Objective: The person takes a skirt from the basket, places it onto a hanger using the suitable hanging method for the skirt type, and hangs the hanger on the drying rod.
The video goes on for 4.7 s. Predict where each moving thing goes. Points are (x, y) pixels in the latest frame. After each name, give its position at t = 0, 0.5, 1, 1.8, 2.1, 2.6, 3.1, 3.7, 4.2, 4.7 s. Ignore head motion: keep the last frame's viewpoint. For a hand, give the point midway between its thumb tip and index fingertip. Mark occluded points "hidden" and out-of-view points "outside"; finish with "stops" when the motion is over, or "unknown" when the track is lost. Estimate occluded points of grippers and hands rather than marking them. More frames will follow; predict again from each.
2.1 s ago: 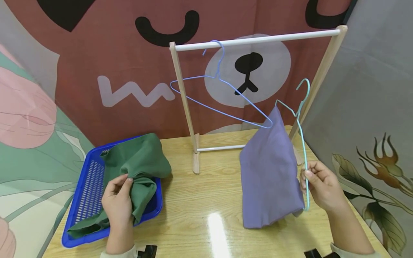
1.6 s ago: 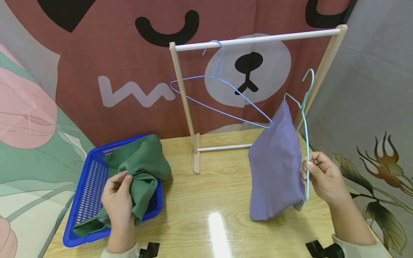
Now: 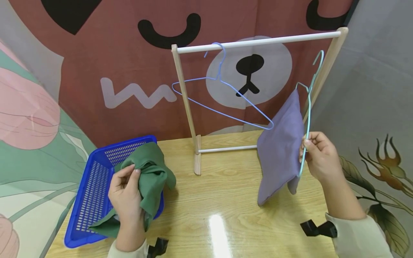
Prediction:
green skirt: (147, 179) (150, 179) (152, 180) (156, 178) (159, 178) (164, 180) (172, 181) (179, 183) (176, 188) (165, 187)
purple skirt: (281, 148) (283, 145) (283, 139) (284, 136) (285, 134) (285, 131) (286, 128) (285, 126) stops
teal wire hanger: (310, 106) (312, 99) (314, 92) (314, 87) (314, 84) (315, 79) (316, 77) (315, 74) (312, 73) (310, 76)
left hand: (137, 167) (139, 159) (140, 153) (146, 149) (148, 148) (156, 150) (165, 153) (176, 156) (187, 159) (201, 164)
right hand: (308, 140) (309, 133) (308, 126) (307, 119) (307, 116) (307, 113) (308, 109) (306, 105) (304, 102) (303, 102)

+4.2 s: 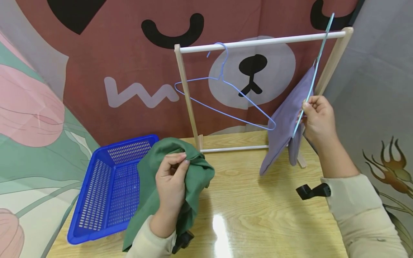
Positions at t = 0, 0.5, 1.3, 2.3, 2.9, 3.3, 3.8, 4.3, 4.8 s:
green skirt: (177, 188) (166, 185) (174, 187) (178, 191) (179, 195) (180, 196) (180, 196) (182, 197) (182, 199)
purple skirt: (287, 124) (286, 126) (283, 130) stops
teal wire hanger: (316, 73) (313, 77) (309, 83) stops
left hand: (188, 158) (202, 164) (214, 170) (225, 182) (227, 187) (229, 190) (229, 195) (230, 197) (224, 200)
right hand: (307, 102) (306, 103) (303, 109) (306, 111) (309, 111) (313, 111) stops

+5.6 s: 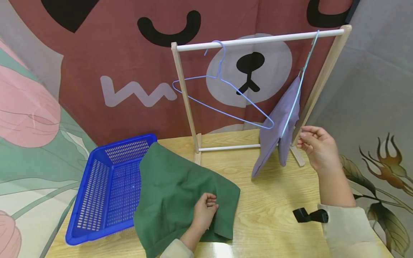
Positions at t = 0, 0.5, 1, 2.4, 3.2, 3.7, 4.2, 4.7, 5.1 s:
green skirt: (179, 198) (179, 198) (179, 198) (179, 198) (183, 198) (183, 197) (188, 196) (194, 194) (194, 197)
left hand: (219, 202) (220, 204) (222, 206) (168, 201) (145, 203) (142, 198) (155, 200) (158, 199) (147, 194)
right hand: (304, 131) (283, 166) (261, 193) (235, 221) (231, 224) (236, 221) (250, 194) (259, 180) (259, 193)

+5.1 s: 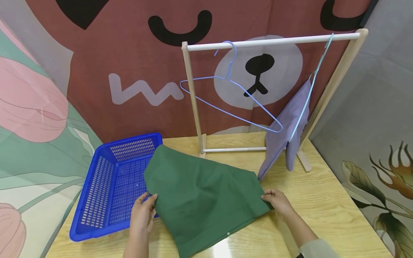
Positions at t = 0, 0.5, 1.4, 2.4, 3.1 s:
green skirt: (200, 199) (198, 199) (212, 201) (219, 204) (223, 204)
left hand: (152, 194) (147, 186) (170, 206) (153, 187) (175, 201)
right hand: (264, 196) (261, 217) (281, 185) (275, 193) (277, 189)

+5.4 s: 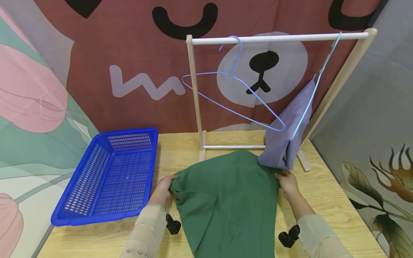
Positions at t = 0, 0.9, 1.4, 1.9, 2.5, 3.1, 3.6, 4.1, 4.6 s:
green skirt: (229, 202) (224, 204) (218, 199) (220, 202) (217, 198) (216, 199) (212, 200) (209, 199) (205, 200)
left hand: (181, 176) (192, 179) (169, 165) (180, 168) (170, 159) (193, 203) (168, 224) (151, 235) (142, 236)
right hand: (283, 173) (267, 182) (273, 173) (264, 175) (257, 168) (261, 198) (261, 189) (259, 186) (259, 191)

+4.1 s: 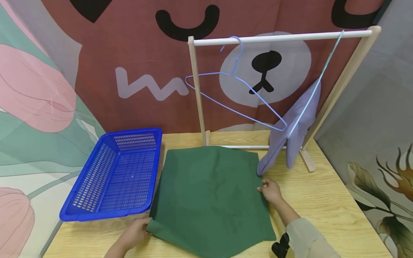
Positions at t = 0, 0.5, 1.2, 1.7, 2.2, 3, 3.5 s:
left hand: (154, 232) (145, 233) (162, 236) (189, 234) (215, 233) (237, 238) (234, 227)
right hand: (262, 186) (262, 191) (258, 166) (257, 131) (267, 107) (259, 117) (267, 113)

